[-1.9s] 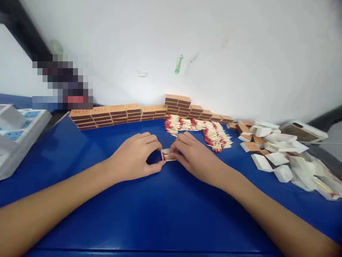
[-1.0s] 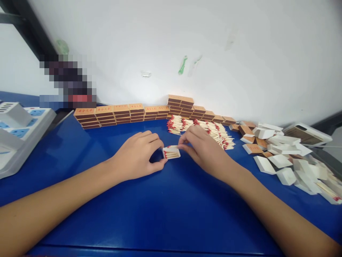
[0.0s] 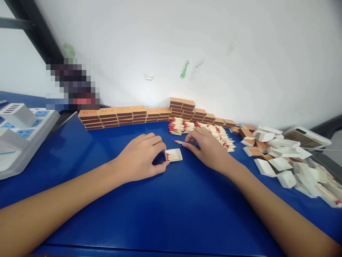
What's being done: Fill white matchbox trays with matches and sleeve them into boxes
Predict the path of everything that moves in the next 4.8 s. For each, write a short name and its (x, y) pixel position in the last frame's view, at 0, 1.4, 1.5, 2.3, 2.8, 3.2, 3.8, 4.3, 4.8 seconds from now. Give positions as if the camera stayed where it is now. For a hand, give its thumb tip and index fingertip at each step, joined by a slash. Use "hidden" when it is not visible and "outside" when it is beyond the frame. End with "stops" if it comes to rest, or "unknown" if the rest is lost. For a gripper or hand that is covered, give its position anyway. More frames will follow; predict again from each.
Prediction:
red-tipped match: hidden (179, 138) (179, 138) (178, 138) (177, 138) (179, 140) (173, 152) (172, 153) hidden
right hand: (184, 143)/(187, 144) (183, 141)/(184, 145) (183, 142)/(185, 145) (181, 137)/(182, 140) (179, 137)/(181, 140) (182, 138)/(183, 142) (177, 152)/(176, 155) (179, 154)/(180, 157) (178, 151)/(178, 155)

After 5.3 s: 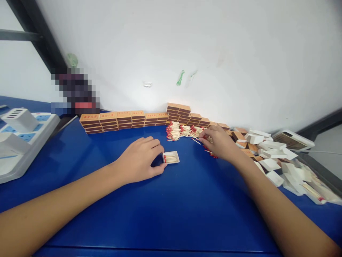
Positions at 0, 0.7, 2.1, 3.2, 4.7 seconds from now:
red-tipped match: (197, 141) (195, 140) (181, 149) hidden hidden
red-tipped match: hidden hidden hidden (194, 140) (173, 159)
right hand: (201, 138)/(201, 140) (195, 139)/(198, 143) (183, 149)/(185, 151) (196, 140)/(198, 145) (180, 160)/(180, 162)

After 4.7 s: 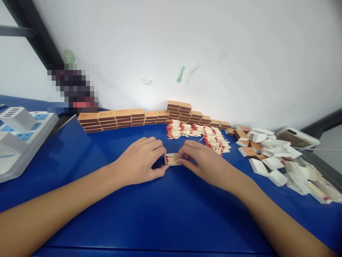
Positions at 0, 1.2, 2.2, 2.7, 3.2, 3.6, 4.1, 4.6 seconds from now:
red-tipped match: hidden (171, 140) (171, 142) (172, 144) (175, 147) (171, 153) hidden hidden
right hand: (180, 159)/(180, 161) (174, 142)/(174, 140) (175, 142)/(173, 144) (173, 143)/(174, 145) (177, 145)/(178, 148) (176, 151)/(175, 153) (181, 143)/(183, 145) (178, 139)/(179, 142)

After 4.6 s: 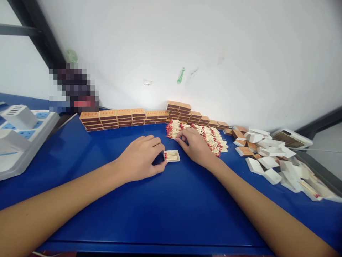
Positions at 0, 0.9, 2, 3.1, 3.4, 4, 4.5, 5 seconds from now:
red-tipped match: (176, 139) (176, 143) (171, 152) hidden hidden hidden hidden hidden
red-tipped match: hidden hidden hidden (177, 141) (178, 141) (176, 146) (171, 155) hidden
right hand: (178, 138)/(179, 141) (181, 141)/(182, 145) (176, 153)/(175, 156) (180, 139)/(182, 142) (180, 141)/(183, 143) (181, 145)/(183, 150) (177, 157)/(179, 158) (177, 140)/(179, 143)

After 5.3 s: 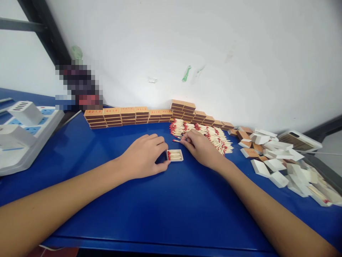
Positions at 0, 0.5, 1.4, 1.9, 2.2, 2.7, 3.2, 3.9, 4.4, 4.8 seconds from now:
red-tipped match: (177, 141) (173, 153) hidden hidden hidden hidden hidden hidden hidden hidden
red-tipped match: hidden hidden (179, 140) (179, 140) (180, 142) (174, 153) hidden hidden hidden hidden
red-tipped match: hidden hidden hidden hidden hidden hidden hidden (177, 138) (179, 146) (175, 152)
right hand: (182, 140)/(184, 143) (181, 156)/(181, 159) (184, 140)/(186, 143) (181, 140)/(184, 144) (184, 141)/(187, 146) (179, 156)/(181, 160) (184, 138)/(181, 138) (182, 138)/(181, 140) (184, 146)/(184, 149) (178, 149)/(178, 151)

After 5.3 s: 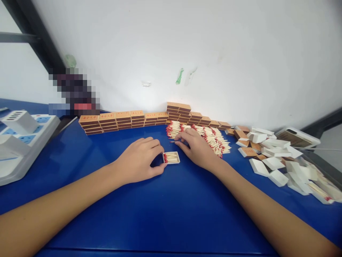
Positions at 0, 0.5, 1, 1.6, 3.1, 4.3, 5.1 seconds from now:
red-tipped match: (174, 141) (176, 143) (170, 154) hidden hidden hidden hidden
red-tipped match: hidden hidden hidden hidden (176, 146) (170, 155) hidden
right hand: (178, 141)/(175, 143) (179, 141)/(180, 145) (175, 153)/(175, 155) (180, 141)/(177, 140) (180, 144)/(181, 147) (173, 155)/(173, 158) (177, 160)/(166, 161)

